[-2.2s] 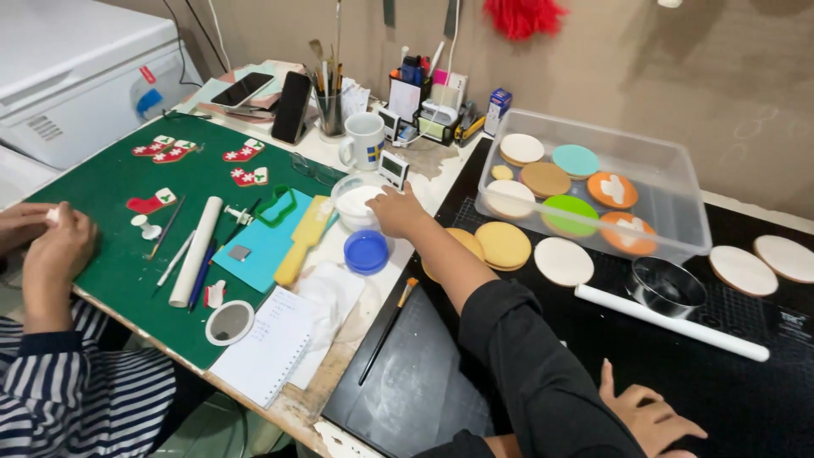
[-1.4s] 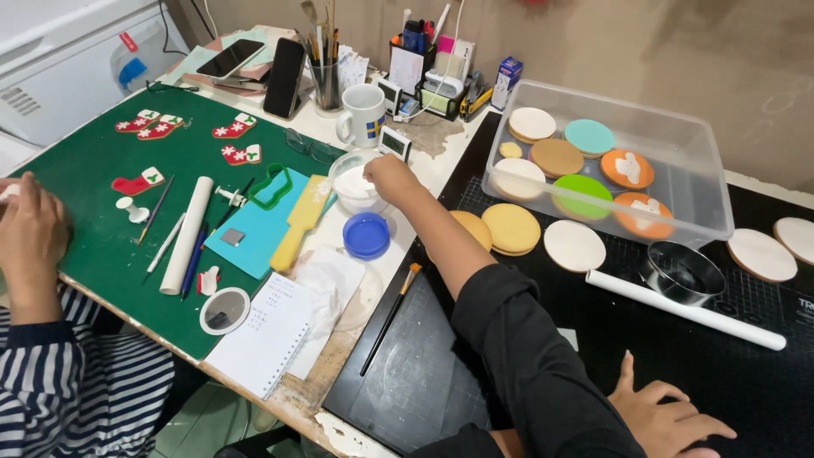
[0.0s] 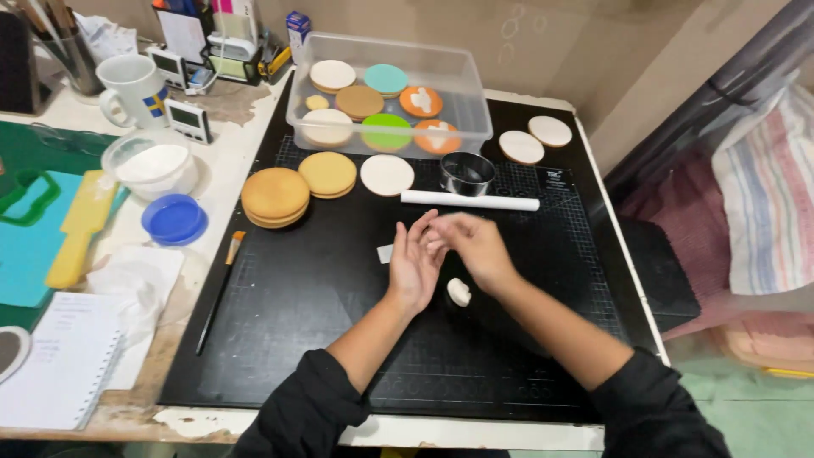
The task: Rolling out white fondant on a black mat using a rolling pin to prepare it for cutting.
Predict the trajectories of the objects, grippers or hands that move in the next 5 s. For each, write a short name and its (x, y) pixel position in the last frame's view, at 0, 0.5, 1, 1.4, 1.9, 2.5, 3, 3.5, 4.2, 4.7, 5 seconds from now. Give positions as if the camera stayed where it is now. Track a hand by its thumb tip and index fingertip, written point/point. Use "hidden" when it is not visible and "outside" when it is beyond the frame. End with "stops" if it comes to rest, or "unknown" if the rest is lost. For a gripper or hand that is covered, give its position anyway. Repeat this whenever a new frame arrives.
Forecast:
left hand: (400, 222)/(434, 211) (434, 233)/(457, 219) (491, 280)/(483, 240) (497, 291)/(486, 266) (491, 283)/(487, 273) (493, 291)/(486, 287) (486, 281)/(485, 277) (482, 274)/(481, 274) (472, 271)/(473, 272) (474, 275)/(475, 276) (473, 278)/(475, 281)
right hand: (430, 227)/(419, 223) (447, 265)/(442, 228) (514, 233)/(491, 202) (478, 264)/(442, 240) (482, 271)/(458, 232) (493, 273)/(472, 230) (490, 272)/(487, 223) (486, 270)/(486, 225) (481, 266)/(483, 222) (484, 268)/(472, 228) (485, 269)/(467, 233)

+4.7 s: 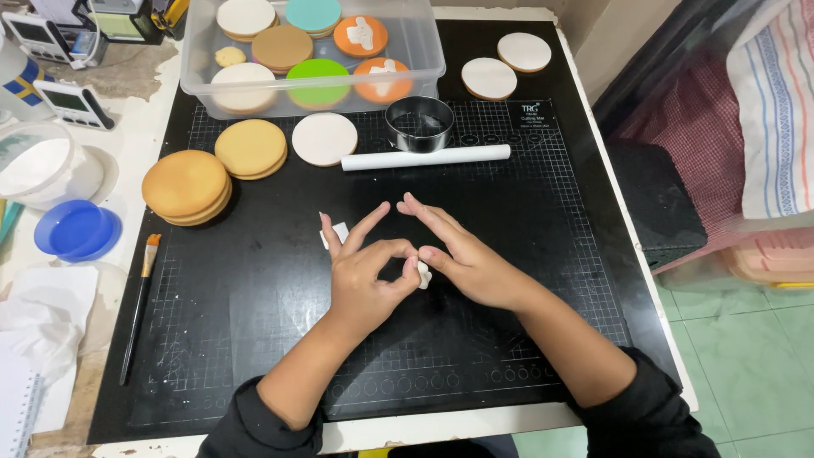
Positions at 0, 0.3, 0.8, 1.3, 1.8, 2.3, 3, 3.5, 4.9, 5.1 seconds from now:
white fondant piece: (424, 274) (424, 274) (424, 274) (424, 274) (424, 274) hidden hidden (410, 446) outside outside
left hand: (414, 256)/(415, 258) (414, 260)/(415, 264) (404, 270)/(402, 279) outside outside (268, 425)/(276, 398) (360, 415)/(412, 339) outside/(361, 360) outside outside/(351, 445)
right hand: (420, 250)/(405, 200) (419, 254)/(397, 207) (418, 277)/(387, 226) (438, 216)/(414, 186) (410, 237)/(415, 246) (392, 261)/(422, 283) outside/(348, 378) outside/(382, 345) outside/(404, 405) outside/(438, 329)

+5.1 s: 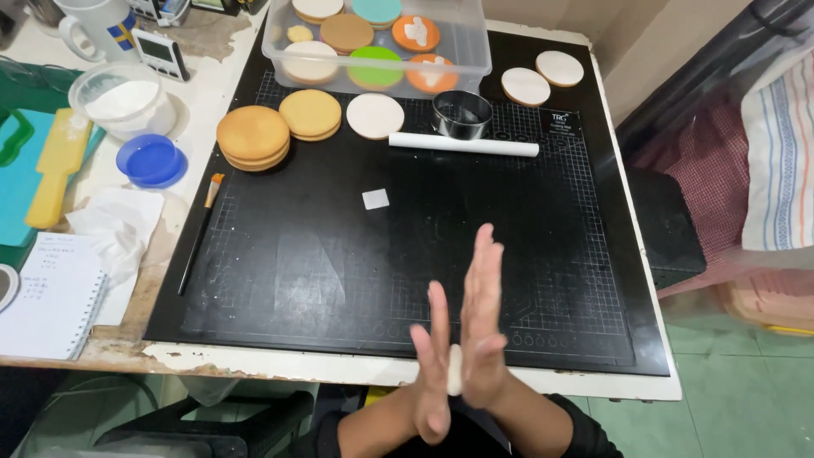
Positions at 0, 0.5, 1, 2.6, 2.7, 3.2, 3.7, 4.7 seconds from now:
white fondant piece: (454, 370) (407, 353) (432, 354) (452, 391) (463, 381) (446, 381) (453, 385) (419, 394)
left hand: (415, 412)/(412, 322) (402, 335)/(397, 298) (415, 317)/(415, 285) (472, 409)/(419, 330) (473, 385)/(446, 329) (436, 384)/(408, 301) (425, 398)/(394, 315) (403, 412)/(384, 328)
right hand: (504, 336)/(492, 241) (447, 313)/(436, 254) (514, 308)/(503, 270) (479, 436)/(466, 362) (488, 428)/(475, 354) (434, 438)/(423, 334) (445, 339)/(416, 308) (485, 383)/(473, 277)

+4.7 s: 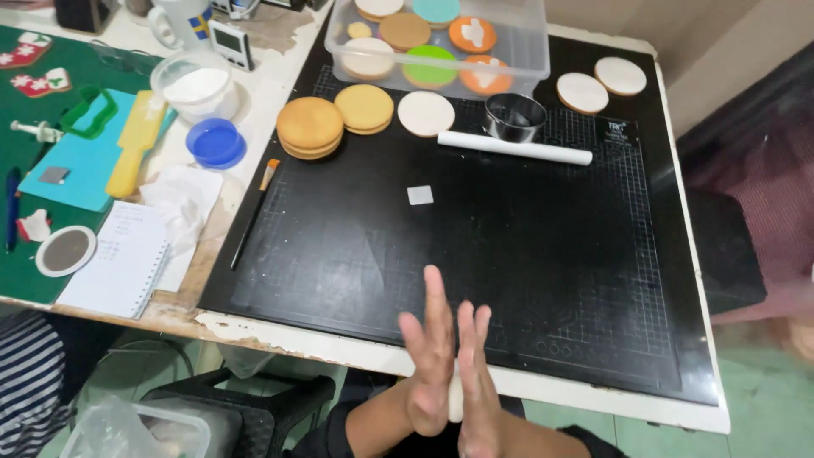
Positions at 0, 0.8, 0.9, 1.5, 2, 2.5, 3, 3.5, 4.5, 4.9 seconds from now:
white fondant piece: (455, 393) (425, 362) (432, 349) (292, 319) (349, 304) (504, 237) (492, 282) (497, 274) (507, 258) (502, 252)
white rolling pin: (514, 148) (514, 148) (514, 148) (514, 148) (513, 154) (542, 154) (604, 140) (593, 146) (590, 147) (606, 148)
small white square piece: (420, 195) (420, 195) (420, 195) (405, 202) (387, 206) stops
left hand: (443, 410)/(430, 324) (371, 291)/(370, 266) (375, 360)/(347, 297) (252, 296)/(272, 300) (337, 288)/(357, 256) (521, 239)/(522, 218) (547, 235)/(547, 202) (551, 269)/(553, 233) (549, 243)/(548, 204) (558, 257)/(561, 217)
right hand: (532, 391)/(523, 281) (493, 287)/(474, 218) (463, 274)/(445, 214) (396, 208)/(404, 175) (542, 167)/(547, 145) (570, 181)/(573, 168) (608, 174)/(619, 169) (601, 178)/(612, 172) (599, 179)/(610, 174) (611, 178)/(622, 174)

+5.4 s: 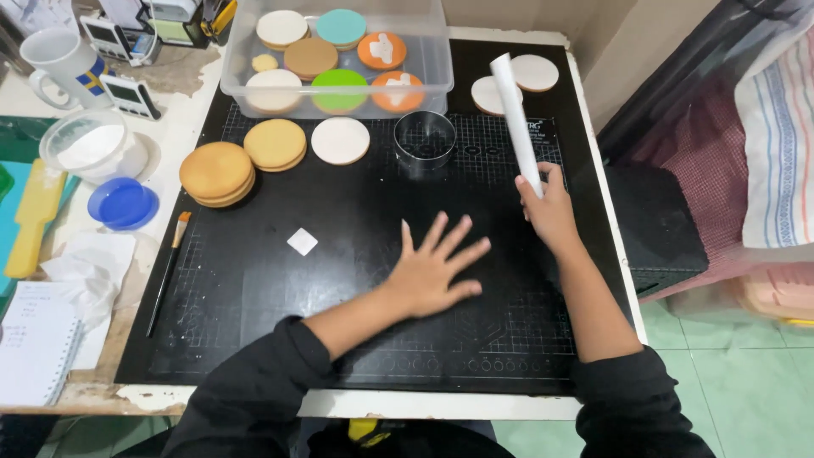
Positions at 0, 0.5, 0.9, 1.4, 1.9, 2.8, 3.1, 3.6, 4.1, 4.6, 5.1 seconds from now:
white rolling pin: (519, 134) (513, 148) (456, 176) (437, 197) (442, 198) (441, 201) (443, 204) (433, 219) (396, 260) (404, 266) (406, 263)
left hand: (477, 290)/(487, 247) (406, 276)/(408, 254) (391, 278)/(402, 261) (355, 322)/(369, 314) (34, 131)/(38, 130) (43, 127)/(42, 116) (35, 131)/(37, 126) (556, 286)/(583, 259) (387, 237)/(392, 217) (370, 250)/(383, 204) (371, 248)/(383, 202)
right hand: (518, 180)/(531, 170) (515, 182)/(522, 173) (475, 210)/(485, 194) (475, 204)/(482, 232) (479, 205)/(482, 231) (477, 205)/(480, 234) (480, 208)/(478, 231) (483, 207)/(498, 238) (446, 230)/(465, 262) (454, 246)/(460, 252) (450, 248)/(458, 247)

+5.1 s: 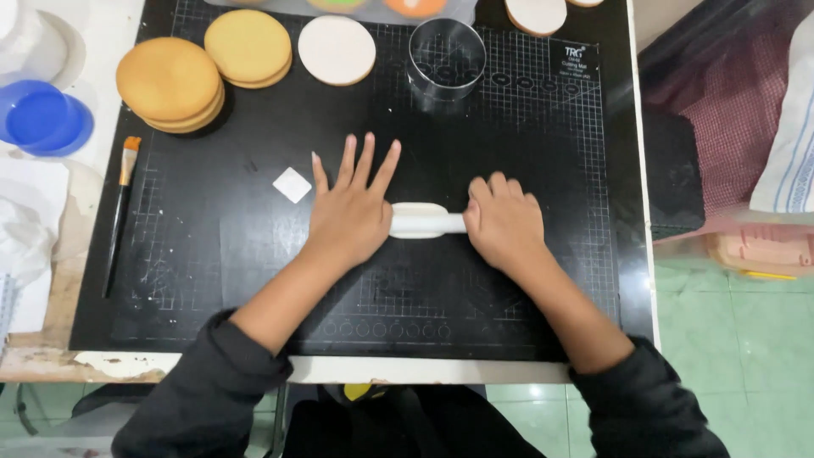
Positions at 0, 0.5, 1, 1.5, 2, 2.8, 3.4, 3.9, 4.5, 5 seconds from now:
white rolling pin: (424, 223) (421, 227) (423, 239) (420, 242) (413, 211) (431, 233) (442, 194) (431, 167) (417, 214) (415, 206)
left hand: (381, 201)/(398, 144) (381, 195)/(394, 147) (389, 219)/(376, 180) (386, 239)/(369, 200) (367, 182)/(358, 143) (394, 218)/(388, 178) (412, 137)/(406, 87) (394, 167)/(398, 137) (378, 180)/(358, 141) (375, 182)/(371, 143)
right hand: (470, 205)/(476, 202) (464, 198)/(472, 198) (459, 243)/(469, 223) (452, 247)/(464, 217) (437, 185)/(447, 186) (468, 250)/(476, 226) (485, 152)/(486, 153) (471, 184)/(473, 160) (448, 180)/(448, 161) (446, 187)/(445, 174)

